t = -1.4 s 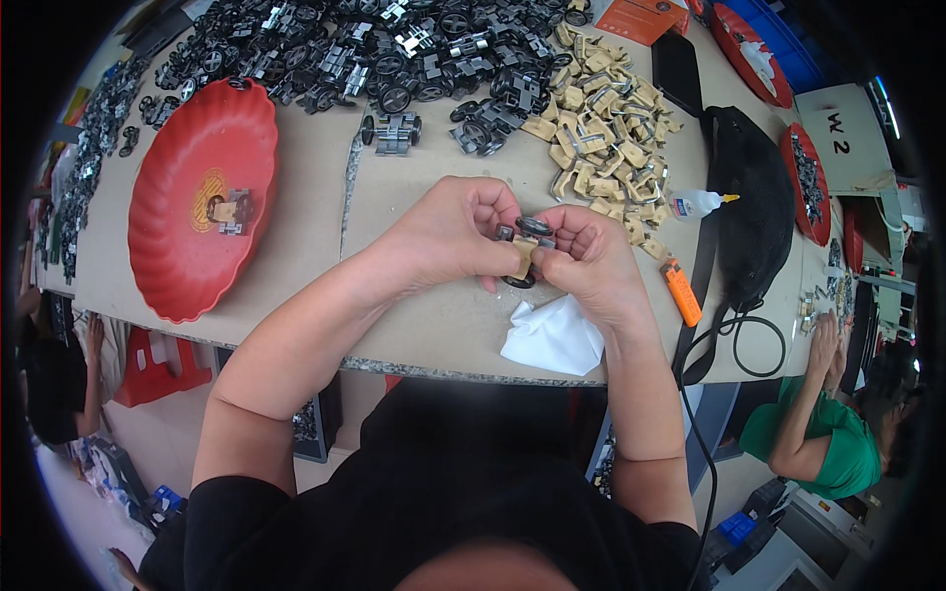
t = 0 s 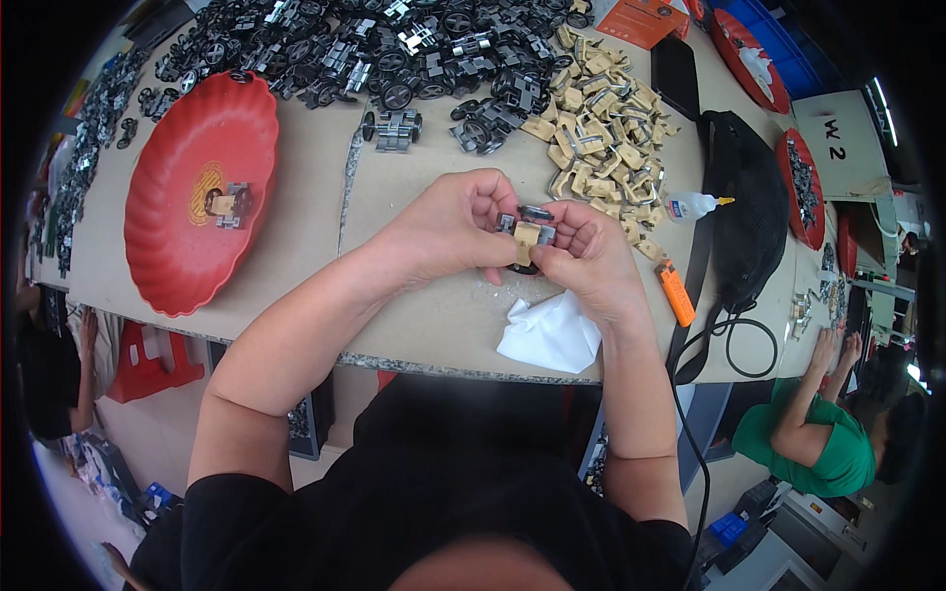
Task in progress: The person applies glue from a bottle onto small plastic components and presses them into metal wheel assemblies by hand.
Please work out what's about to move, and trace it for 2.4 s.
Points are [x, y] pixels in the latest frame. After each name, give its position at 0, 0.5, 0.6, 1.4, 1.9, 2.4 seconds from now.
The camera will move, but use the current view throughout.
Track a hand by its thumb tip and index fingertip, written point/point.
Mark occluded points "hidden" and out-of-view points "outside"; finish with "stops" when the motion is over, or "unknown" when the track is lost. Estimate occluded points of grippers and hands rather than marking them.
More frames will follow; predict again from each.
left hand: [516, 254]/[515, 225] [516, 259]/[515, 229] [515, 260]/[514, 229] [520, 258]/[514, 232] [519, 260]/[511, 228] [505, 221]/[535, 203]
right hand: [530, 253]/[527, 221] [530, 254]/[527, 222] [530, 252]/[526, 221] [529, 252]/[526, 225] [525, 256]/[524, 221] [548, 256]/[543, 194]

